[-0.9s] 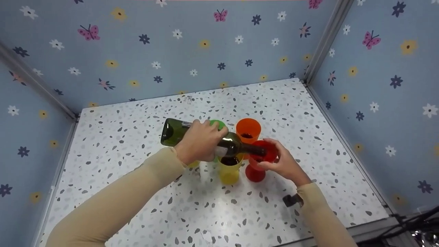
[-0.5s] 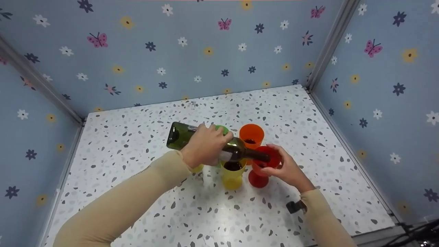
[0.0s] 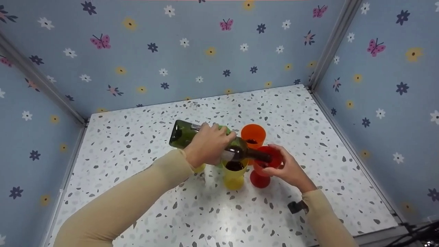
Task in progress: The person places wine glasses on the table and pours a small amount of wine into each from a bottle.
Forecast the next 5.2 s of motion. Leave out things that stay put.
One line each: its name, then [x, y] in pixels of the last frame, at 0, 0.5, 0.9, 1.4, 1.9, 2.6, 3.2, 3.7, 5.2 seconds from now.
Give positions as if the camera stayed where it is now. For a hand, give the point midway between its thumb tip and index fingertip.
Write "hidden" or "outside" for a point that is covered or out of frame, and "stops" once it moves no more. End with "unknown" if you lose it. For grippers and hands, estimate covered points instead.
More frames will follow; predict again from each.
green glass wine bottle: [212, 143] [215, 141] [215, 140] [217, 137] [217, 135] [228, 128] [226, 128] [217, 132] [178, 153]
left hand: [221, 144] [225, 141] [225, 140] [229, 139] [227, 138] [237, 132] [236, 132] [227, 135] [185, 147]

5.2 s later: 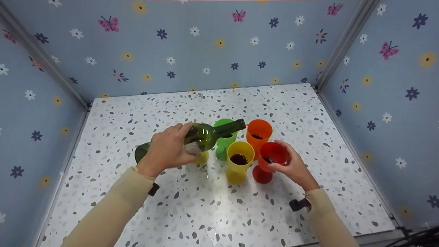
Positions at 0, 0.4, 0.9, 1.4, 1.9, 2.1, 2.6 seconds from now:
green glass wine bottle: [184, 143] [179, 145] [172, 145] [166, 148] [167, 157] [167, 161] [167, 162]
left hand: [191, 138] [182, 141] [174, 141] [167, 143] [168, 152] [168, 155] [167, 158]
right hand: [267, 149] [267, 149] [273, 140] [280, 132] [277, 136] stops

